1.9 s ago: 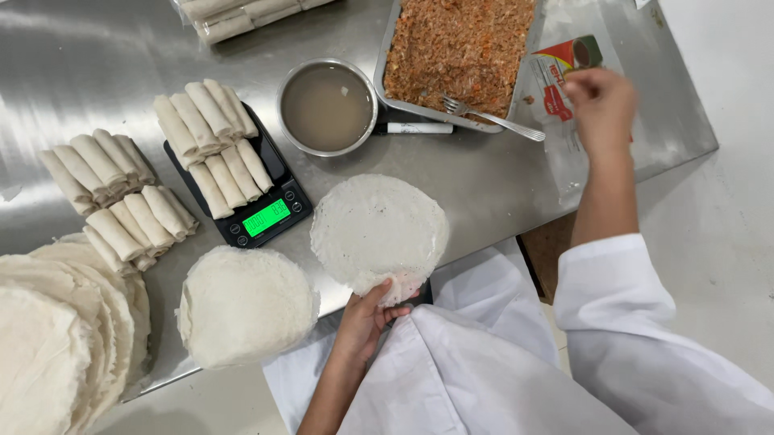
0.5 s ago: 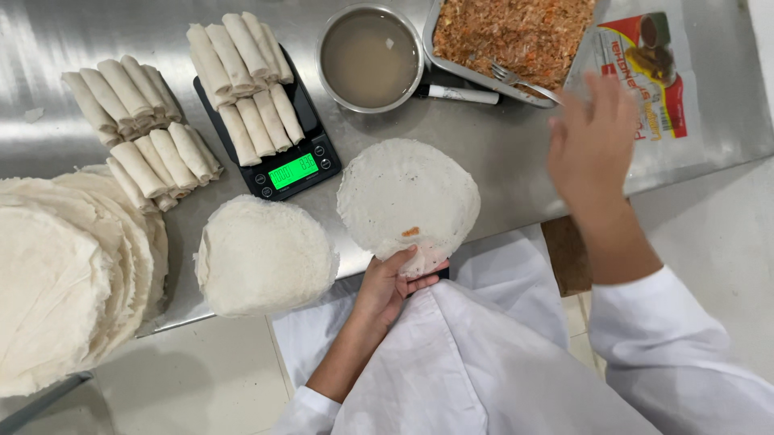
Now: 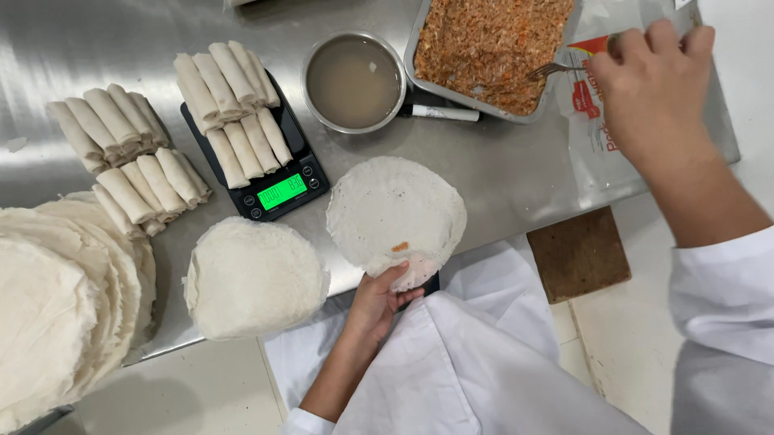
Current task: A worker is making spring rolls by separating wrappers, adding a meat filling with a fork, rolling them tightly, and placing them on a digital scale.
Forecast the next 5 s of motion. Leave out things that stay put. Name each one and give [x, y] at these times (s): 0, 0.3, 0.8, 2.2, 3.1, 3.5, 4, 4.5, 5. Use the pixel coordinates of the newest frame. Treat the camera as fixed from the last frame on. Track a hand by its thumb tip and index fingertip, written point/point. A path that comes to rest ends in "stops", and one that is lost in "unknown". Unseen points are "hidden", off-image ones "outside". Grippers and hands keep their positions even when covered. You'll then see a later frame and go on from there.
metal fork: [580, 68] [557, 88] [472, 212] [541, 115] stops
thin round spring roll wrapper: [397, 221] [396, 220] [397, 219] [394, 206] [392, 210] [401, 208] [390, 208] [388, 208] [388, 199]
left hand: [406, 264]/[406, 247] [407, 263]/[402, 248] [411, 259]/[406, 252] [399, 236]/[396, 230] [352, 257]/[353, 246] [391, 246]/[398, 232] [388, 248]/[402, 251] [381, 234]/[385, 224] [379, 225]/[383, 212]
right hand: [635, 58]/[616, 77] [599, 68]/[591, 94] [484, 223]/[482, 213] [408, 234]/[402, 227] [395, 242]/[380, 237] [435, 231]/[419, 226] [408, 245]/[403, 223] [408, 225]/[402, 222] [404, 217]/[391, 206]

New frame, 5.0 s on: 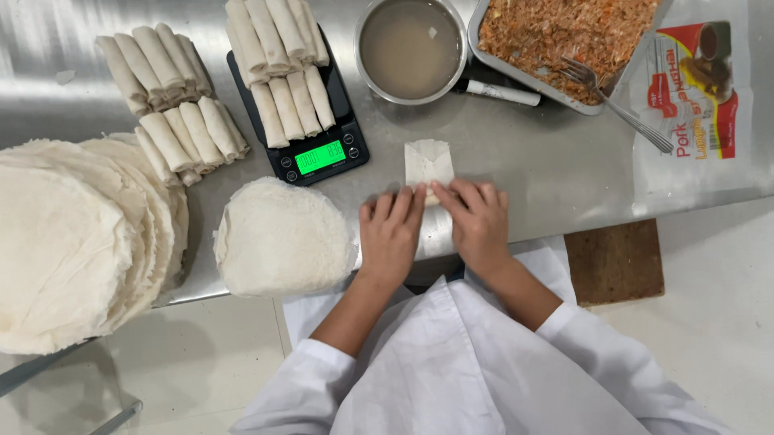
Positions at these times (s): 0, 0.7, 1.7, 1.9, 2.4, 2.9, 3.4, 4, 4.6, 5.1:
thin round spring roll wrapper: [429, 179] [427, 201] [427, 198] [427, 197] [433, 199] [424, 191] [425, 176] [399, 186] [333, 101] [330, 93]
left hand: [416, 205]/[422, 192] [435, 238]/[441, 213] [427, 217]/[436, 203] [427, 215]/[435, 200] [434, 220]/[434, 206] [412, 186]/[415, 184] [407, 176]/[413, 174] [394, 204]/[363, 181] [399, 218]/[391, 199] [336, 239]/[330, 241]
right hand: [444, 201]/[431, 187] [443, 137]/[450, 142] [443, 169]/[401, 171] [447, 184]/[409, 187] [488, 191]/[452, 180] [434, 181]/[433, 184] [441, 167]/[436, 165] [406, 190]/[402, 150] [343, 135]/[334, 104] [367, 215]/[354, 186]

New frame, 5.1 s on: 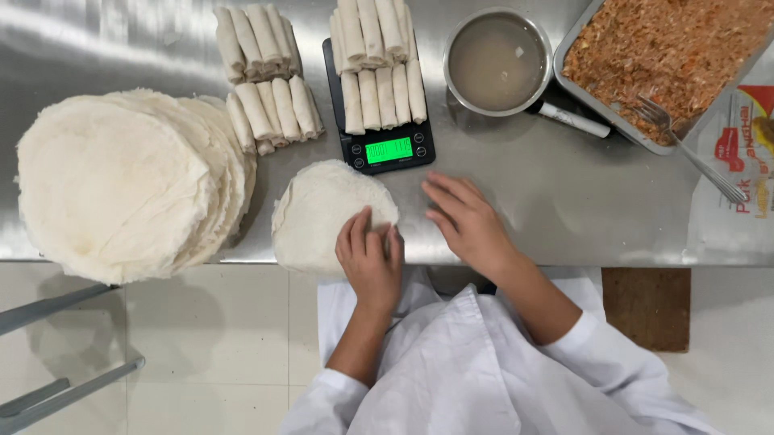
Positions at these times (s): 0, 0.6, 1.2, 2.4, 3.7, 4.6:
small stack of round wrappers: [335, 219] [515, 207] [503, 208] [537, 212] [524, 210] [525, 210]
left hand: [391, 229]/[385, 230] [416, 230]/[443, 228] [443, 239]/[444, 236] [509, 243]/[502, 231] [497, 234]/[489, 226] [487, 230]/[488, 220]
right hand: [428, 211]/[422, 181] [656, 199]/[600, 167] [506, 230]/[502, 217] [508, 239]/[503, 240] [503, 229]/[498, 224] [495, 230]/[491, 231]

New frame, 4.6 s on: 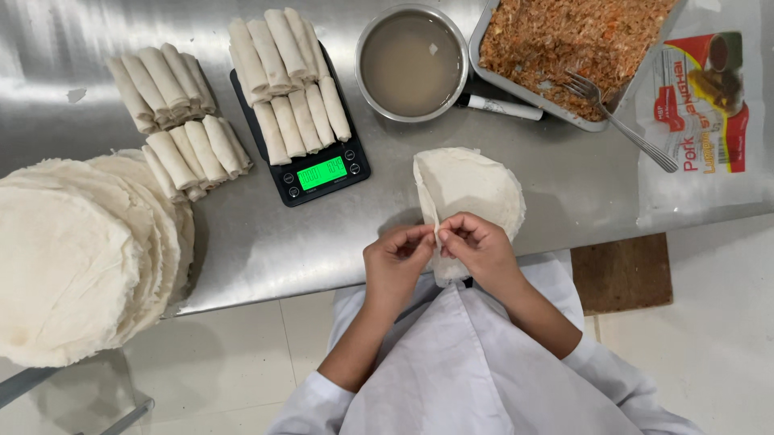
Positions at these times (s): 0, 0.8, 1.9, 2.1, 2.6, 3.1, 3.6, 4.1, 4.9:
small stack of round wrappers: [468, 209] [475, 207] [472, 212] [472, 217] [475, 222] [449, 230] [451, 231] [459, 229] [454, 223]
thin round wrapper with torn edge: hidden hidden hidden hidden hidden [455, 249] [457, 241] [471, 231] [475, 223]
left hand: [431, 238]/[431, 227] [420, 244]/[423, 246] [414, 252]/[431, 210] [417, 256]/[431, 215] [421, 254]/[443, 223] [400, 237]/[419, 206] [410, 229]/[412, 208] [414, 247]/[429, 211] [428, 238]/[433, 205]
right hand: [441, 235]/[438, 236] [448, 228]/[449, 230] [466, 234]/[447, 221] [478, 235]/[452, 215] [439, 239]/[450, 222] [474, 224]/[448, 211] [555, 243]/[573, 213] [467, 245]/[450, 224] [440, 234]/[439, 211]

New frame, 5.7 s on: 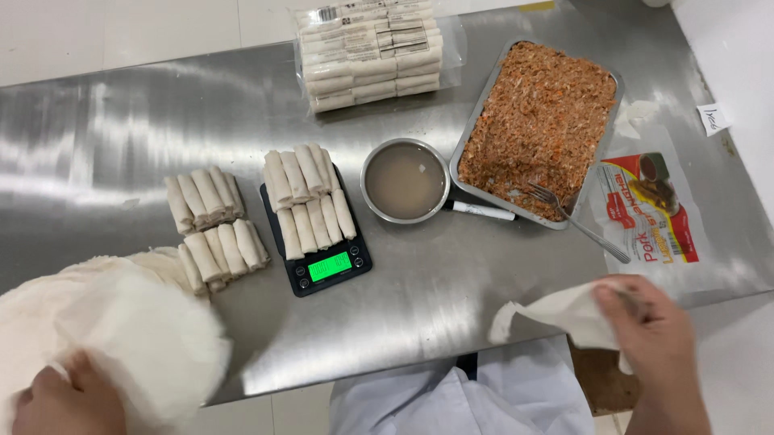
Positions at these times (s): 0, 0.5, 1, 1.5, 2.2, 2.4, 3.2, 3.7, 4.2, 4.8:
metal fork: [577, 224] [577, 224] [577, 224] [577, 224] [577, 224] [571, 229] [592, 196] [554, 276] [463, 327] [505, 310]
small stack of round wrappers: [143, 344] [119, 358] stops
thin round wrapper with torn edge: [571, 314] [461, 329] [431, 302] [430, 303] [426, 305] [423, 308] [418, 309] [421, 308] stops
left hand: [75, 353]/[67, 388] [418, 313]/[418, 301] [388, 302]/[374, 269] [390, 311]/[374, 284] [442, 376]/[441, 359] [441, 382]/[430, 370] [458, 385]/[461, 390] [432, 357]/[441, 356] [434, 345]/[442, 340] [434, 351]/[440, 344]
right hand: [600, 290]/[596, 293] [473, 282]/[470, 270] [432, 325]/[429, 292] [672, 276]/[591, 261] [595, 235]/[609, 212] [568, 248]/[580, 229] [621, 211]/[588, 198] [559, 280]/[560, 273] [476, 326]/[476, 326] [521, 308]/[517, 305]

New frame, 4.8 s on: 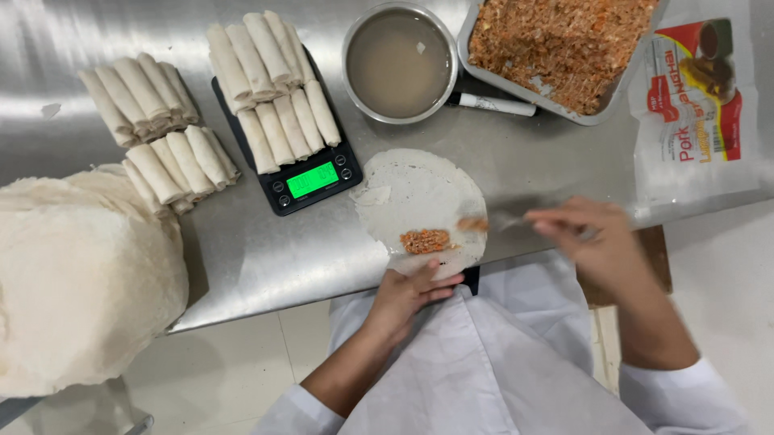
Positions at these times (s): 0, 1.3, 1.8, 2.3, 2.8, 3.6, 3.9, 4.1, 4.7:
metal fork: [522, 221] [605, 109] stops
thin round wrapper with torn edge: [421, 213] [419, 200] [431, 199] [417, 195] [415, 188] [414, 208] stops
left hand: [438, 264]/[443, 256] [382, 240]/[388, 229] [418, 233]/[439, 221] [410, 233]/[420, 219] [403, 211]/[407, 207] [409, 226]/[414, 217] [421, 245]/[423, 220] [414, 249]/[421, 218] [414, 233]/[423, 220]
right hand: [539, 218]/[536, 214] [420, 225]/[406, 222] [476, 226]/[473, 216] [437, 228]/[424, 207] [432, 199]/[432, 198] [430, 213]/[430, 211] [436, 143]/[408, 122] [464, 140]/[429, 109] [426, 179]/[378, 184]

